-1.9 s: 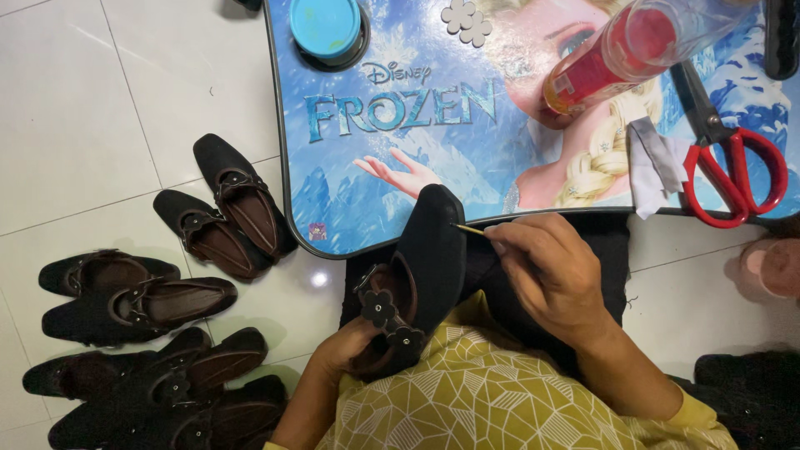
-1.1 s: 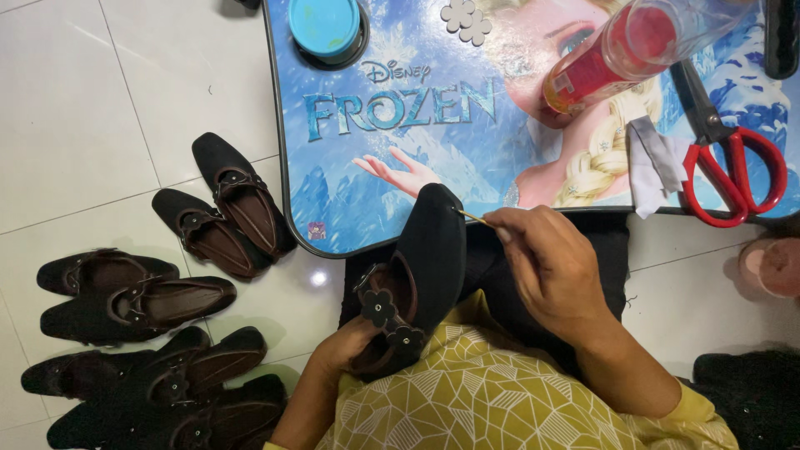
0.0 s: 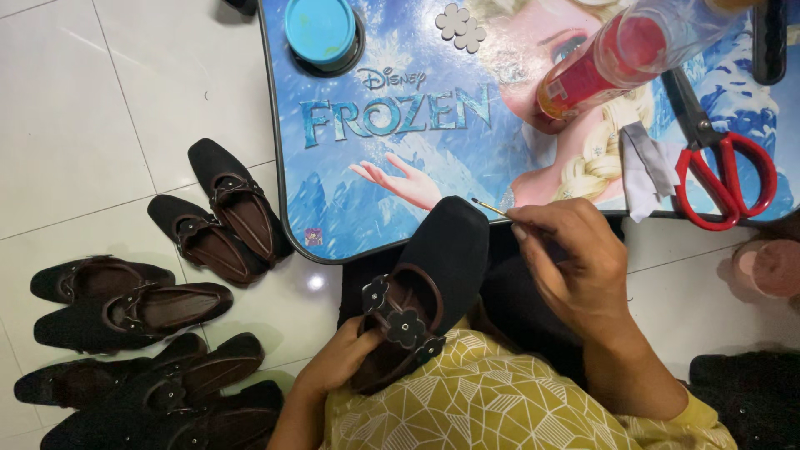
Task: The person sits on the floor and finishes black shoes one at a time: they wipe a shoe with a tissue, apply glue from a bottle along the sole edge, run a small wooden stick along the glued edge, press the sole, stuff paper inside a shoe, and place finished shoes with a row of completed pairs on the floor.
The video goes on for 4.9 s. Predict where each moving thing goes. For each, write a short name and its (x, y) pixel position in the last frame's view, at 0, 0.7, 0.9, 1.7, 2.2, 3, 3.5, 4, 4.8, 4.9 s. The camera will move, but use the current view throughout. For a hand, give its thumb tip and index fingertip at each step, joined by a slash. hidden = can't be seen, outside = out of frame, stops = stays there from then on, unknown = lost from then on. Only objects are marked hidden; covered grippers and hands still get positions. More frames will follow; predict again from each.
black shoe with flower strap: (422, 294) (425, 295) (427, 295) (433, 297) (433, 298) (429, 295) (312, 278) (208, 330) (216, 332) (216, 332)
small wooden stick: (500, 212) (504, 232) (501, 240) (507, 229) (495, 243) (511, 241) (559, 168) (548, 172) (566, 158) (576, 155)
left hand: (383, 329)/(398, 325) (388, 327)/(399, 332) (391, 333)/(401, 326) (397, 340)/(396, 329) (397, 341)/(396, 327) (392, 334)/(402, 326) (338, 352)/(332, 321) (257, 318)/(230, 331) (342, 305)/(329, 301) (316, 284)/(294, 282)
right hand: (519, 229)/(518, 214) (522, 250)/(522, 236) (520, 251)/(519, 237) (519, 244)/(517, 234) (513, 250)/(510, 238) (532, 242)/(533, 235) (572, 184)/(565, 176) (576, 190)/(558, 178) (595, 179)/(591, 165) (601, 177)/(598, 165)

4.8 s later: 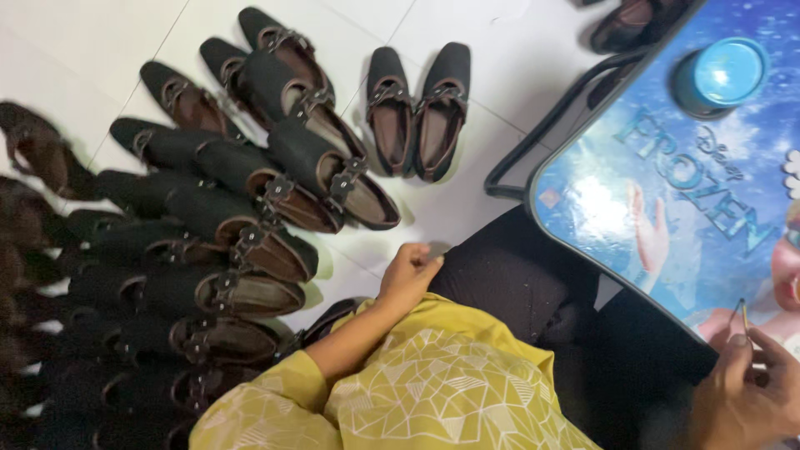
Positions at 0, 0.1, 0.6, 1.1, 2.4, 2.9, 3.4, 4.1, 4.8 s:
black shoe with flower strap: (390, 112) (390, 112) (391, 94) (522, 85) (628, 221) (608, 207) (607, 205) (604, 256) (606, 258)
small wooden stick: (745, 323) (757, 327) outside outside stops
left hand: (446, 255)/(428, 242) (454, 223)/(436, 206) (427, 119)/(409, 103) (520, 170)/(512, 111) (655, 258)/(652, 212) (631, 214)/(630, 190) (631, 208)/(630, 181) (588, 303)/(604, 284) (624, 302)/(657, 281)
right hand: (738, 355)/(742, 344) (742, 358)/(746, 348) (771, 350)/(780, 358) (796, 357)/outside (716, 295)/(730, 283) (627, 264)/(652, 243) (636, 262)/(652, 245) (698, 303)/(728, 292) (662, 301)/(683, 280)

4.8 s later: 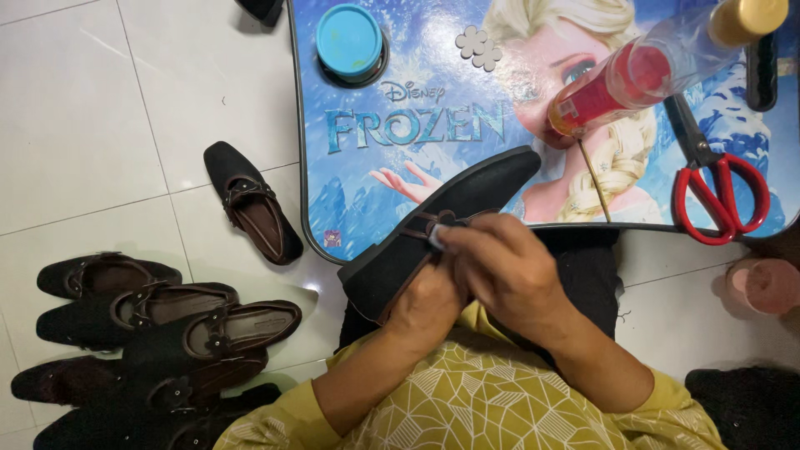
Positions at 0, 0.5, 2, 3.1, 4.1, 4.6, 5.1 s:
black shoe with flower strap: (431, 225) (432, 226) (413, 186) (470, 257) (447, 222) (416, 173) (404, 171)
pale grey wiping tissue: (439, 234) (517, 184) (556, 217) (600, 239) (525, 198) (518, 120) (449, 253)
left hand: (464, 253)/(467, 219) (456, 259)/(473, 216) (435, 263)/(414, 216) (517, 272)/(495, 174) (477, 250)/(460, 170) (351, 204)/(366, 186) (358, 218)/(345, 190)
right hand: (462, 252)/(451, 231) (526, 173)/(528, 161) (572, 190)/(562, 182) (596, 238)/(601, 214) (528, 190)/(537, 174) (533, 112)/(524, 85) (462, 261)/(455, 247)

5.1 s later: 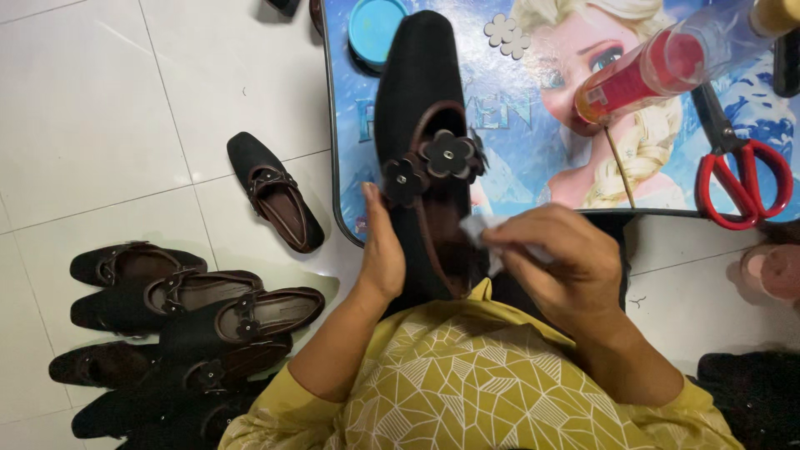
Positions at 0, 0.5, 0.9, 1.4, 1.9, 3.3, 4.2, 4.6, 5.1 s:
black shoe with flower strap: (428, 160) (475, 178) (458, 159) (466, 177) (493, 178) (325, 175) (378, 192) (378, 188) (369, 188)
pale grey wiping tissue: (481, 238) (465, 225) (452, 216) (449, 240) hidden (474, 259) (427, 240) (417, 242) (375, 279)
left hand: (384, 206)/(369, 179) (427, 219)/(453, 204) (387, 184)/(442, 181) (399, 177)/(450, 173) (419, 184)/(455, 179) (260, 195)/(345, 164) (367, 189)/(387, 156) (367, 193)/(387, 165) (361, 199)/(388, 174)
right hand: (493, 246)/(489, 232) (507, 252)/(446, 176) (451, 353)/(439, 265) (477, 314)/(453, 284) (476, 242)/(474, 223) (481, 255)/(483, 250) (414, 247)/(415, 219) (414, 252)/(401, 242) (389, 295)/(368, 282)

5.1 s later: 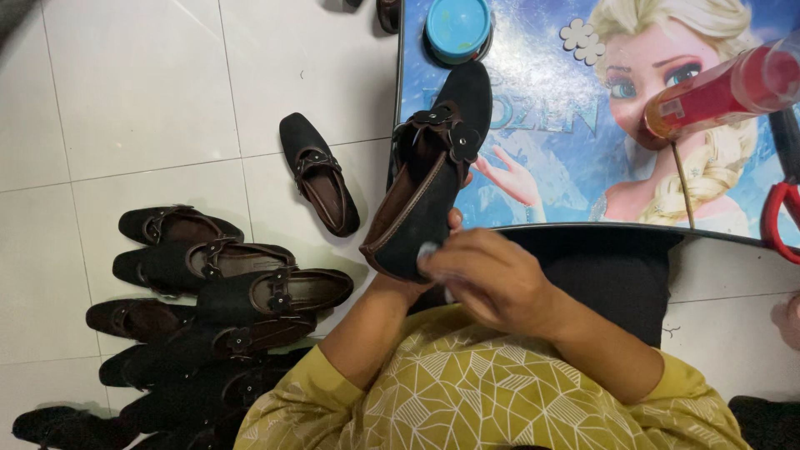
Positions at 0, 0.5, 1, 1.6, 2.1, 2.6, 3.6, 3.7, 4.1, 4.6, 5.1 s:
black shoe with flower strap: (428, 172) (424, 171) (435, 174) (440, 181) (415, 178) (401, 171) (405, 171) (407, 171) (419, 171) stops
small wooden stick: (684, 185) (684, 185) (684, 185) (592, 230) (516, 267) (515, 267) (507, 267) stops
pale grey wiping tissue: (430, 256) (410, 291) (551, 189) (579, 182) stops
left hand: (420, 181)/(446, 161) (435, 186)/(475, 173) (384, 174)/(444, 164) (440, 200)/(475, 176) (444, 196)/(452, 153) (424, 185)/(441, 146) (422, 184)/(433, 149) (425, 185)/(436, 148) (425, 186)/(443, 155) (426, 187)/(451, 186) (426, 190)/(448, 187)
right hand: (442, 274)/(426, 257) (431, 297)/(416, 286) (565, 210)/(572, 180) (665, 214)/(674, 213) (514, 281)/(522, 268) (524, 276)/(512, 266) (504, 281)/(507, 271) (508, 281)/(508, 269) (516, 272)/(501, 272) (511, 276)/(509, 266) (521, 270)/(505, 270)

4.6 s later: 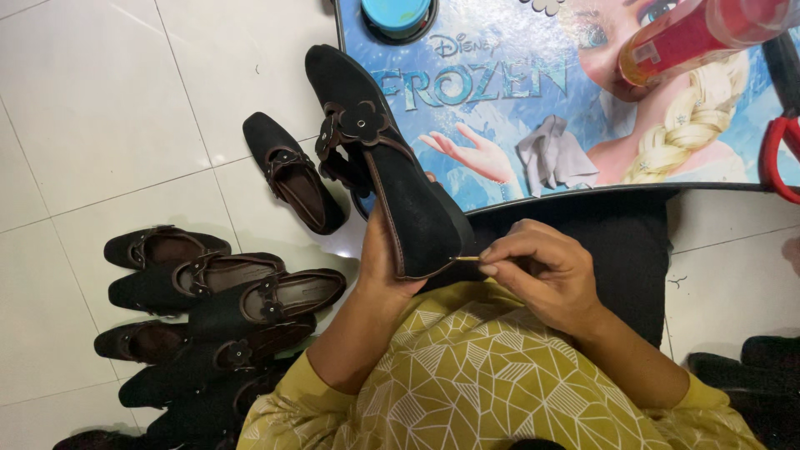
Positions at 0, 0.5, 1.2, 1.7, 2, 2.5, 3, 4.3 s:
black shoe with flower strap: (388, 166) (388, 166) (387, 166) (387, 166) (386, 166) (409, 164) (411, 164) (361, 184)
small wooden stick: (481, 259) (487, 260) (479, 261) (487, 268) (511, 258) (525, 236) (480, 270) (486, 255)
left hand: (392, 181)/(418, 176) (393, 184)/(416, 176) (394, 182)/(420, 181) (392, 183)/(419, 178) (393, 185)/(420, 180) (408, 189)/(445, 189) (403, 198)/(445, 191) (362, 182)/(391, 147)
right hand: (491, 266)/(488, 256) (503, 257)/(487, 258) (496, 267)/(488, 260) (506, 256)/(490, 264) (533, 250)/(515, 254) (550, 243)/(539, 236) (490, 280)/(489, 264) (496, 268)/(496, 248)

